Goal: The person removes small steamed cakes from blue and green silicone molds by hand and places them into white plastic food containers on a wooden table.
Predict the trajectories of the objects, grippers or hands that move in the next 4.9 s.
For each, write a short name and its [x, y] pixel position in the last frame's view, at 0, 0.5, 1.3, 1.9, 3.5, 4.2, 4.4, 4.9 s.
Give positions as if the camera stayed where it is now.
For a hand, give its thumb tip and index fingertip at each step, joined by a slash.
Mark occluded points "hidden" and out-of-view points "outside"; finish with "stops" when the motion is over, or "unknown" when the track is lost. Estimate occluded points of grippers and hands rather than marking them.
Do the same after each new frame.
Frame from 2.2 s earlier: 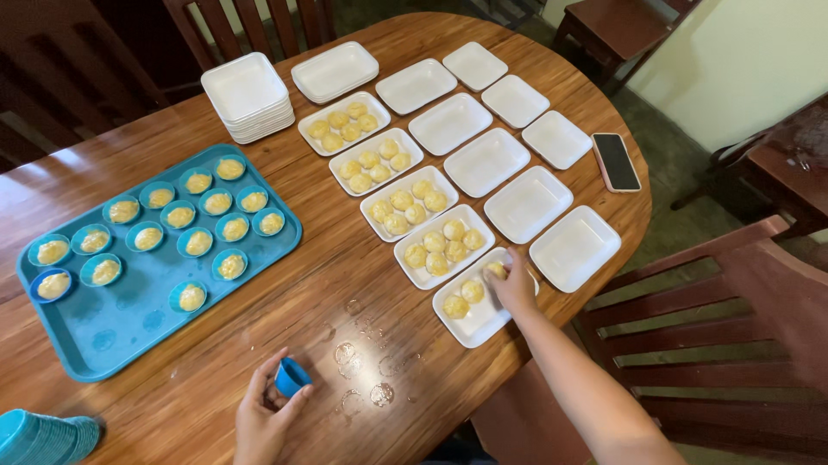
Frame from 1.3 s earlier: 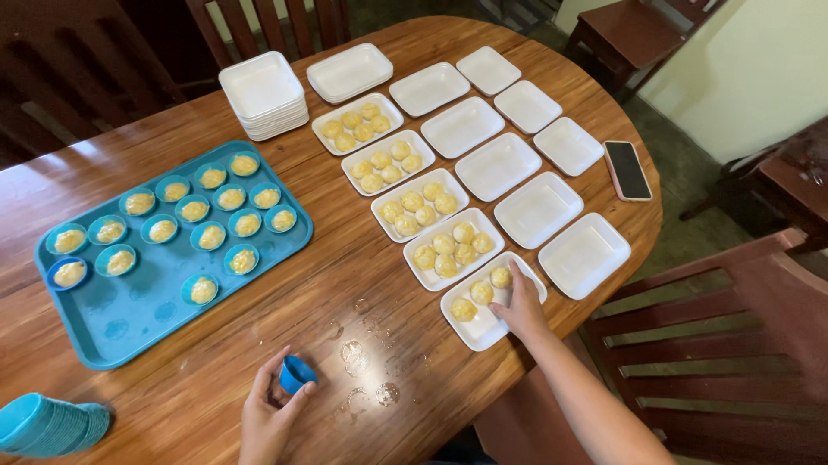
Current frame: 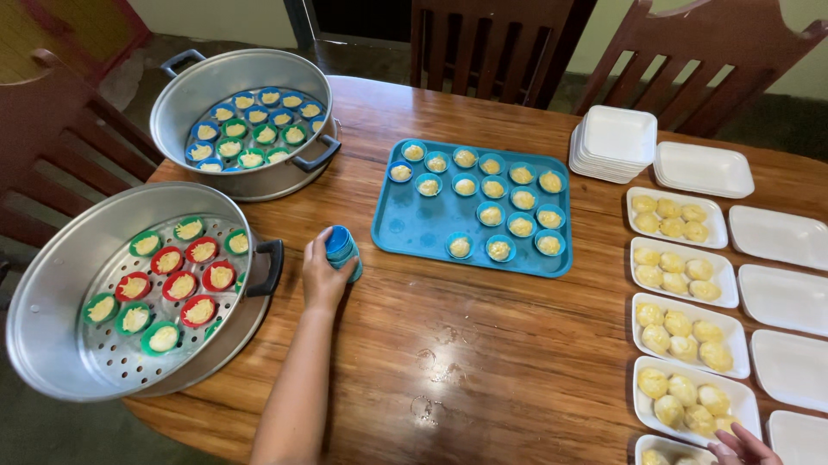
dark blue silicone mold: [338, 242] [341, 241] [341, 237] [396, 282] [385, 285] stops
teal silicone mold: [464, 187] [464, 187] [464, 187] [464, 187] [482, 229] [548, 401] [557, 414] [553, 428]
small yellow steamed cake: [464, 186] [464, 186] [464, 186] [464, 186] [484, 225] [557, 408] [563, 419] [581, 449]
left hand: [356, 259]/[333, 229] [356, 251]/[331, 231] [330, 233]/[329, 240] [409, 289]/[400, 292] [485, 246]/[481, 212] [555, 438]/[557, 384] [567, 447]/[574, 400] outside/[574, 417]
right hand: [714, 441]/[731, 422] [709, 441]/[722, 423] [714, 434]/[722, 413] [667, 405]/[674, 384] unknown

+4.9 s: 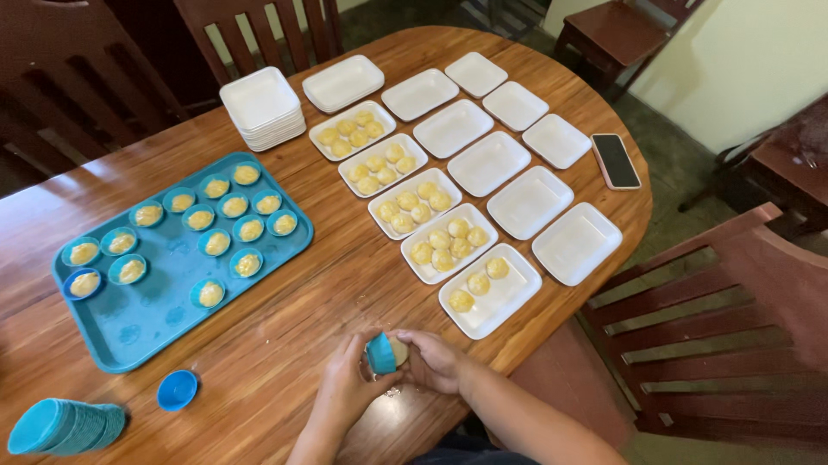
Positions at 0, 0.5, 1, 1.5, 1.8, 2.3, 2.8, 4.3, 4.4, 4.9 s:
teal silicone mold: [380, 354] [334, 363] [290, 370] [174, 392] stops
small yellow steamed cake: [397, 350] [492, 299] [484, 312] stops
teal silicone mold: [215, 243] [215, 243] [215, 243] [215, 243] [215, 243] [218, 258] [316, 284] [317, 357] [296, 363] [206, 399]
small yellow steamed cake: [216, 243] [216, 243] [216, 243] [216, 243] [216, 243] [219, 256] [313, 283] [497, 287] [510, 283] [502, 298]
left hand: [402, 376]/[383, 333] [358, 380]/[333, 341] [309, 377]/[272, 348] [202, 367]/[135, 387] [213, 280]/[181, 268] [233, 272]/[211, 243] [325, 298]/[306, 256] [336, 374]/[314, 337] [315, 379]/[293, 345] [229, 396]/[185, 388]
right hand: [396, 335]/[377, 338] [483, 307]/[489, 277] [485, 320]/[497, 278] [436, 296]/[437, 262] [426, 312]/[420, 282] [432, 311]/[427, 286] [341, 301]/[339, 258] [488, 293]/[486, 276] [500, 294]/[510, 263] [510, 299]/[523, 261]

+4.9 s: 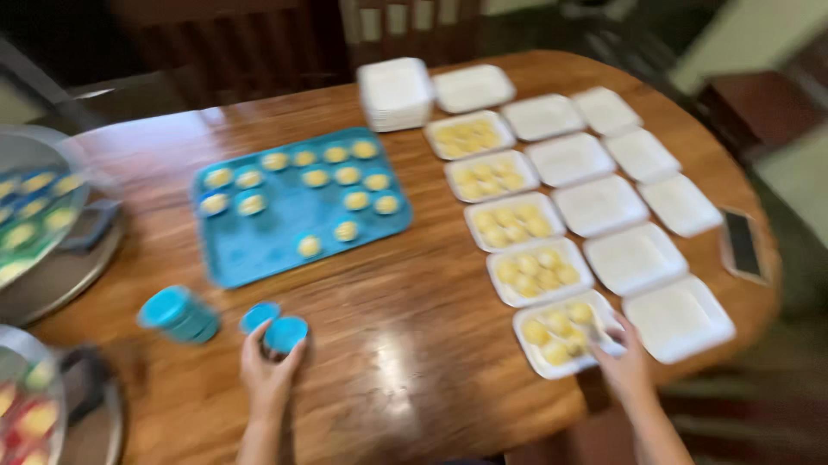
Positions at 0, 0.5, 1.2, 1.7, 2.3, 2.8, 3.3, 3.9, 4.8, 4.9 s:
teal silicone mold: [285, 335] [263, 316] [263, 316] [263, 316] [263, 316] [263, 316] [263, 316] [263, 316] hidden hidden
teal silicone mold: [356, 201] [356, 201] [359, 199] [425, 266] [439, 299] [437, 317] [371, 314] [242, 324] [255, 315] [255, 315]
small yellow steamed cake: [356, 200] [356, 200] [359, 199] [426, 265] [448, 298] [458, 325] [608, 323] [596, 330] stops
left hand: [303, 339]/[270, 318] [282, 296]/[237, 287] [370, 215]/[350, 193] [425, 293]/[426, 239] [453, 317]/[454, 280] [450, 341]/[454, 294] [382, 335]/[376, 291] [264, 327]/[228, 315] [236, 220]/[201, 193] [235, 219]/[204, 191]
right hand: [581, 344]/[605, 311] [493, 321]/[491, 294] [493, 325]/[491, 302] [417, 290]/[431, 240] [446, 303]/[447, 275] [456, 313]/[440, 303] [587, 326]/[600, 308] [581, 326]/[597, 299] unknown

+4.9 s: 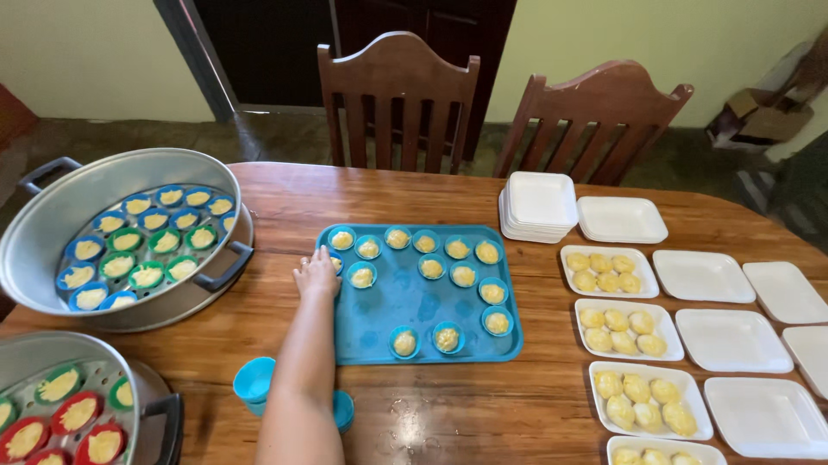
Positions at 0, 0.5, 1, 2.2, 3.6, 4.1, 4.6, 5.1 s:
dark blue silicone mold: [334, 265] [409, 323] outside outside [359, 409] [325, 441] stops
small yellow steamed cake: [335, 265] [410, 321] outside outside hidden hidden hidden hidden
teal silicone mold: [361, 276] [361, 276] [361, 276] [361, 276] [361, 276] [361, 276] [357, 277] [480, 403]
small yellow steamed cake: [361, 276] [361, 276] [361, 276] [361, 276] [361, 276] [361, 276] [357, 278] [477, 402]
left hand: [339, 279]/[322, 245] [413, 330]/[399, 297] outside/[544, 451] outside [382, 407]/[347, 374] [354, 319]/[328, 302] [374, 287]/[350, 266] [477, 434]/[477, 375]

